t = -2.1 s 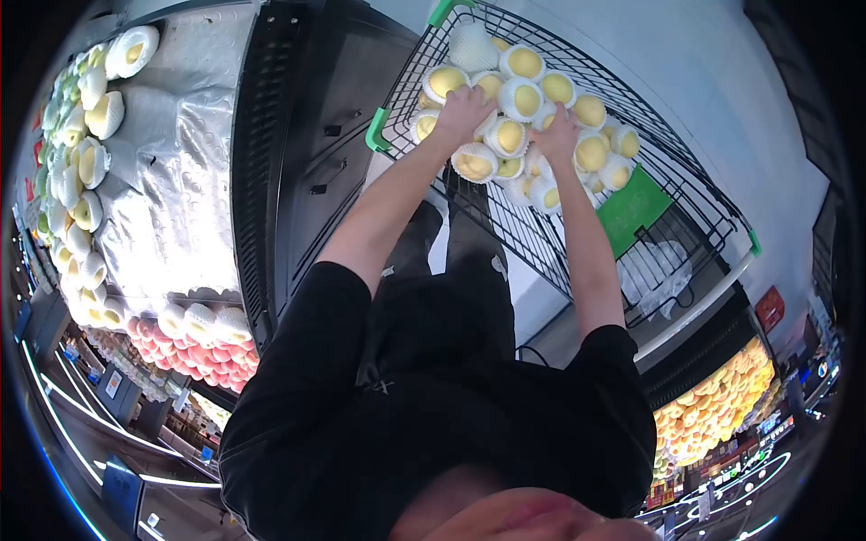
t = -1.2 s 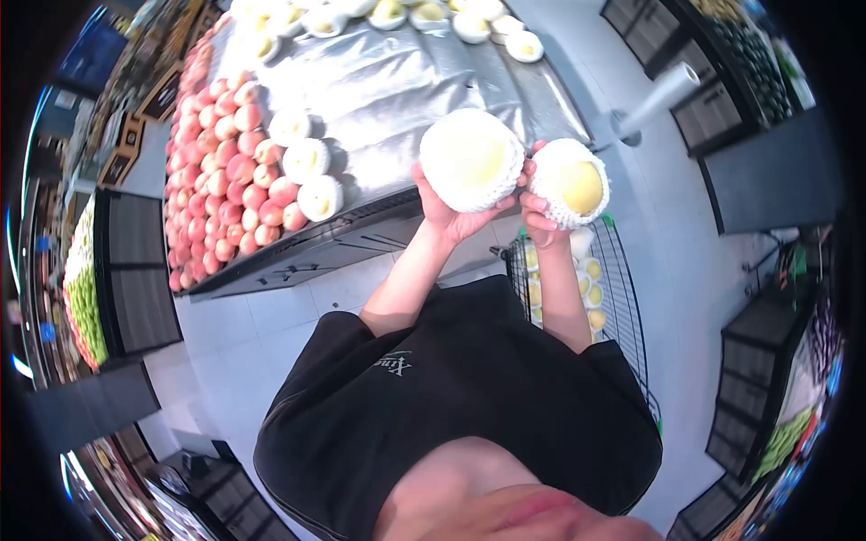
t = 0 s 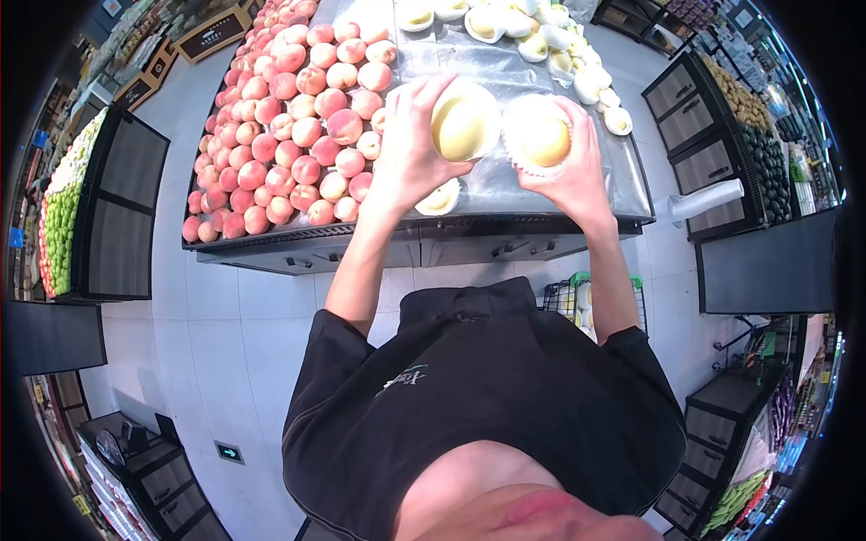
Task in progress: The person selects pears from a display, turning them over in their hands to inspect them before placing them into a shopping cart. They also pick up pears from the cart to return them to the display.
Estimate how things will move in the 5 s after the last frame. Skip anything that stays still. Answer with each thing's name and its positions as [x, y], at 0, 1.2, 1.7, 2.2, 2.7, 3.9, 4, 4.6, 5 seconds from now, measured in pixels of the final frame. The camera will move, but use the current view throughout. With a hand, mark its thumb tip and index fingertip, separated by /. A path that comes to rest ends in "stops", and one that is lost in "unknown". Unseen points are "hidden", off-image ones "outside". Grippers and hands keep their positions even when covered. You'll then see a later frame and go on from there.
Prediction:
yellow pear in white foam net: [463, 122] [489, 180] [478, 186] stops
yellow pear in white foam net: [539, 133] [530, 125] [489, 124] [486, 134] [483, 137] [410, 70] [410, 68] [427, 61] [422, 68]
left hand: [466, 156]/[454, 73] [496, 198]/[500, 155] [478, 192]/[496, 169] [479, 191]/[488, 163] [478, 190]/[484, 162] [460, 216]/[449, 194] [467, 217]/[456, 196] [465, 119]/[459, 95] [429, 87]/[431, 62]
right hand: [528, 168]/[558, 100] [516, 134]/[524, 115] [469, 147]/[466, 117] [467, 154]/[465, 131] [468, 152]/[462, 141] [421, 86]/[406, 58] [424, 77]/[416, 46] [613, 259]/[620, 249] [606, 344]/[609, 342]

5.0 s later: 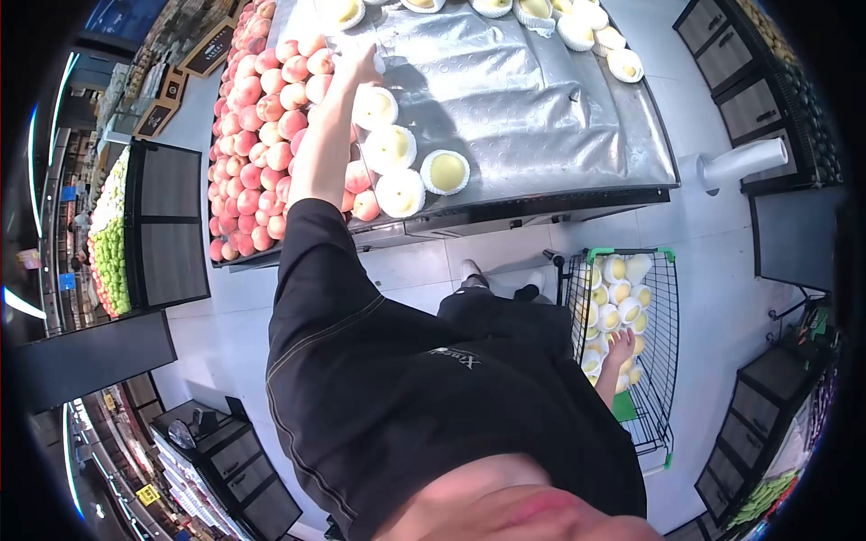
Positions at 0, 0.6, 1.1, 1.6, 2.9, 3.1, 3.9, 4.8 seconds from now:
yellow pear in white foam net: hidden hidden hidden hidden [683, 302] [673, 240] [359, 30] [346, 39]
left hand: [377, 82]/[375, 53] [383, 78]/[363, 47] [387, 80]/[364, 51] [481, 134]/[473, 114] [430, 298]/[426, 293] [424, 288]/[421, 285] [428, 327]/[431, 330] [435, 325]/[434, 327]
right hand: [623, 332]/[629, 328] [628, 329]/[632, 324] [625, 331]/[626, 326] [614, 339]/[612, 338] [695, 320]/[685, 286] [694, 267]/[672, 214] [375, 44]/[344, 15] [357, 50]/[345, 29]

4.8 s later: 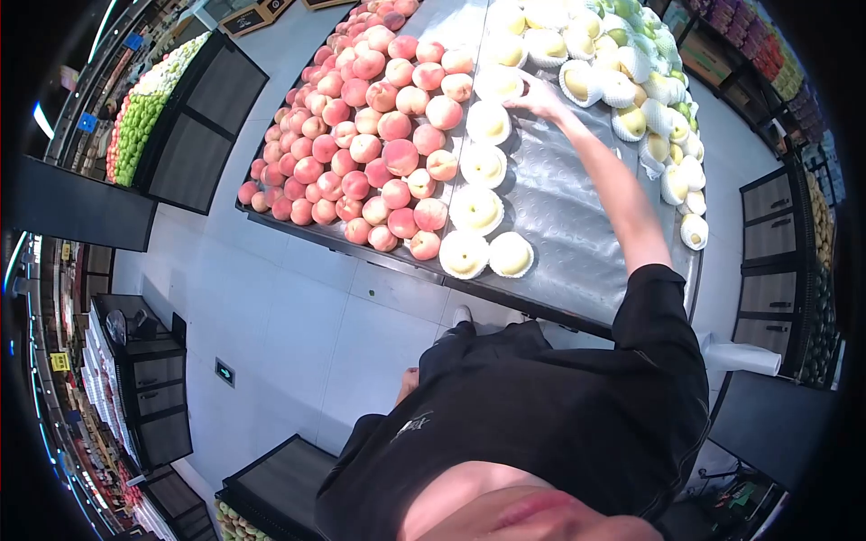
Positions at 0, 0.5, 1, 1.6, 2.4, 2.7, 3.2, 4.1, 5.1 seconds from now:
yellow pear in white foam net: hidden hidden hidden hidden hidden [566, 424] [566, 424] [605, 459] [469, 364]
yellow pear in white foam net: hidden hidden hidden hidden hidden [568, 451] [568, 451] [587, 486] [549, 360]
left hand: [419, 368]/[416, 369] [421, 349]/[420, 350] [425, 369]/[422, 371] [417, 346]/[416, 347] [456, 325]/[454, 323] [490, 351]/[486, 346] [563, 439]/[573, 433] [615, 458]/[608, 454] [457, 355]/[478, 351]
right hand: [505, 104]/[503, 74] [526, 86]/[534, 81] [508, 78]/[503, 80] [537, 94]/[541, 97] [561, 445]/[562, 443] [552, 456]/[549, 452] [552, 445]/[573, 443] [586, 494]/[586, 476] [575, 366]/[552, 346]

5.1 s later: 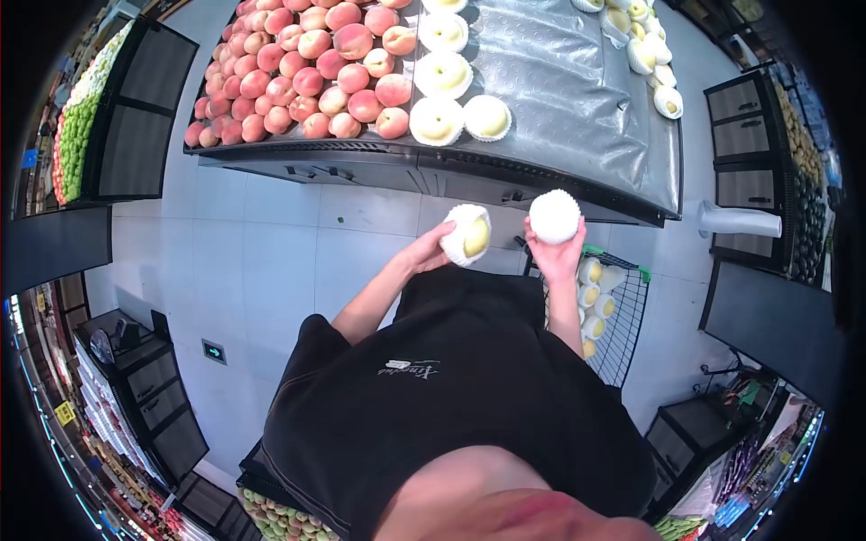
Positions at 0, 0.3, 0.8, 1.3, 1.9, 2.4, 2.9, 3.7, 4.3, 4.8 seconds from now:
yellow pear in white foam net: [467, 234] [442, 201] [542, 118] [541, 138] [538, 132] stops
yellow pear in white foam net: [555, 216] [552, 117] [565, 131] [568, 145] stops
left hand: [453, 222]/[473, 221] [443, 205]/[447, 173] [534, 142]/[550, 98] [530, 153]/[555, 125] [509, 116]/[500, 112] [533, 121]/[521, 113] [537, 139]/[536, 117] [530, 144]/[540, 111] [564, 262]/[572, 252] [420, 259]/[417, 252]
right hand: [584, 218]/[554, 202] [553, 113]/[557, 104] [567, 151]/[564, 112] [575, 163]/[570, 126] [548, 129]/[550, 108] [521, 135]/[537, 110] [604, 256]/[611, 251] [599, 308]/[603, 304] [563, 349]/[557, 348] [537, 348]/[555, 352]

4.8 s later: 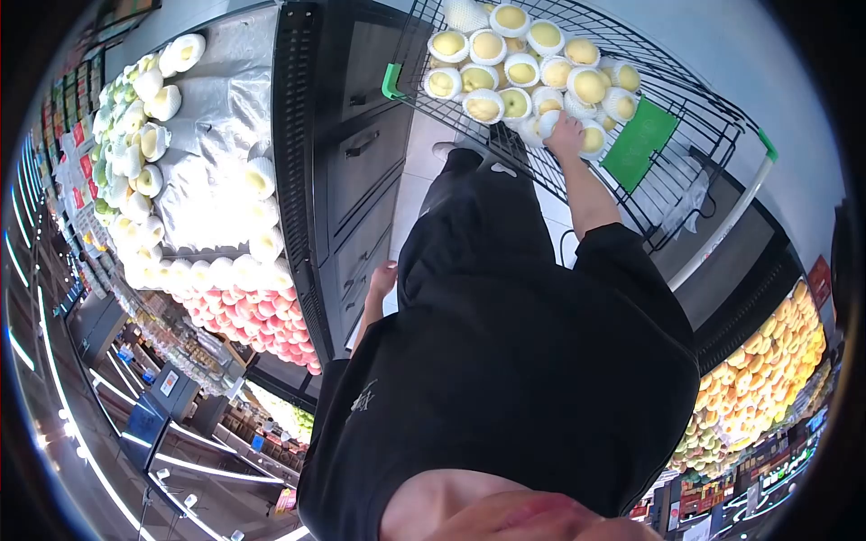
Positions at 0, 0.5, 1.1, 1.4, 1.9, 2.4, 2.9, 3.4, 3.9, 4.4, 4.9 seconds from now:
yellow pear in white foam net: [514, 103] [514, 103] [504, 96] [414, 90] [208, 302] [225, 333] [203, 305] [174, 295] [178, 266] [232, 147] [258, 140]
yellow pear in white foam net: [552, 124] [551, 123] [551, 118] [506, 84] [188, 243] [212, 284] [188, 278] [155, 258] [156, 209] [223, 111] [250, 106]
left hand: [395, 267]/[394, 263] [498, 112]/[489, 83] [507, 113]/[492, 78] [384, 103]/[406, 72] [200, 314]/[181, 295] [222, 348]/[202, 331] [218, 307]/[184, 323] [182, 303]/[159, 306] [174, 305]/[159, 257] [234, 162]/[210, 150] [259, 157]/[235, 140]
right hand: [545, 141]/[563, 114] [545, 138]/[563, 111] [541, 131]/[563, 106] [505, 82]/[501, 74] [170, 241]/[164, 262] [196, 284]/[200, 298] [206, 288]/[162, 293] [170, 281]/[133, 259] [137, 201]/[149, 239] [225, 127]/[197, 110] [247, 109]/[226, 114]

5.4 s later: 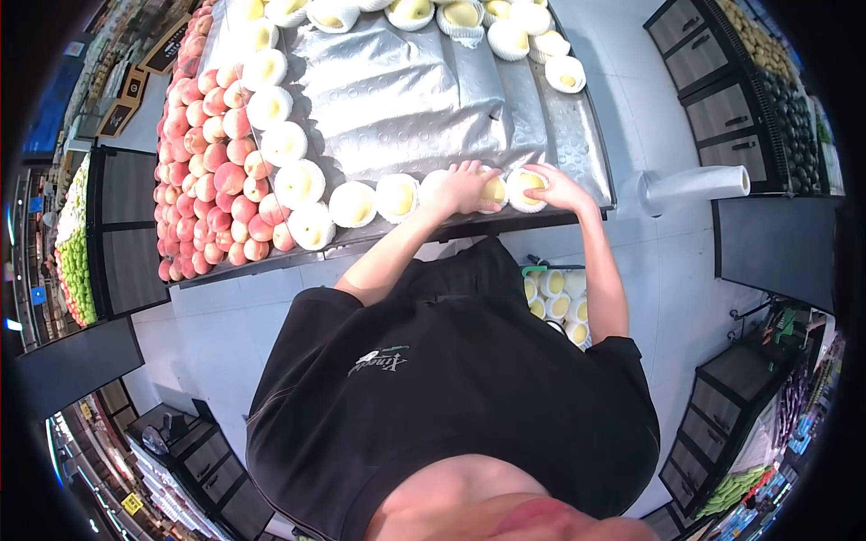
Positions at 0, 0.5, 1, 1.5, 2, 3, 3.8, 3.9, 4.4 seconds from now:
yellow pear in white foam net: [560, 371] [560, 371] [560, 371] [560, 371] [560, 371] [596, 376] [415, 363] [366, 350] [269, 335]
yellow pear in white foam net: hidden hidden [528, 391] [528, 391] [528, 388] [556, 390] [547, 406] [504, 394] [392, 354]
left hand: [496, 210]/[498, 170] [432, 280]/[427, 279] [431, 297]/[449, 289] [516, 343]/[524, 335] [558, 377]/[576, 382] [599, 385]/[601, 369] [380, 344]/[465, 390] [332, 331]/[406, 376] [230, 317]/[282, 346]
right hand: [527, 194]/[526, 167] [484, 255]/[479, 257] [495, 400]/[489, 399] [531, 394]/[531, 391] [519, 390]/[545, 394] [566, 397]/[565, 392] [565, 409]/[522, 400] [515, 391]/[453, 383] [382, 340]/[309, 329]

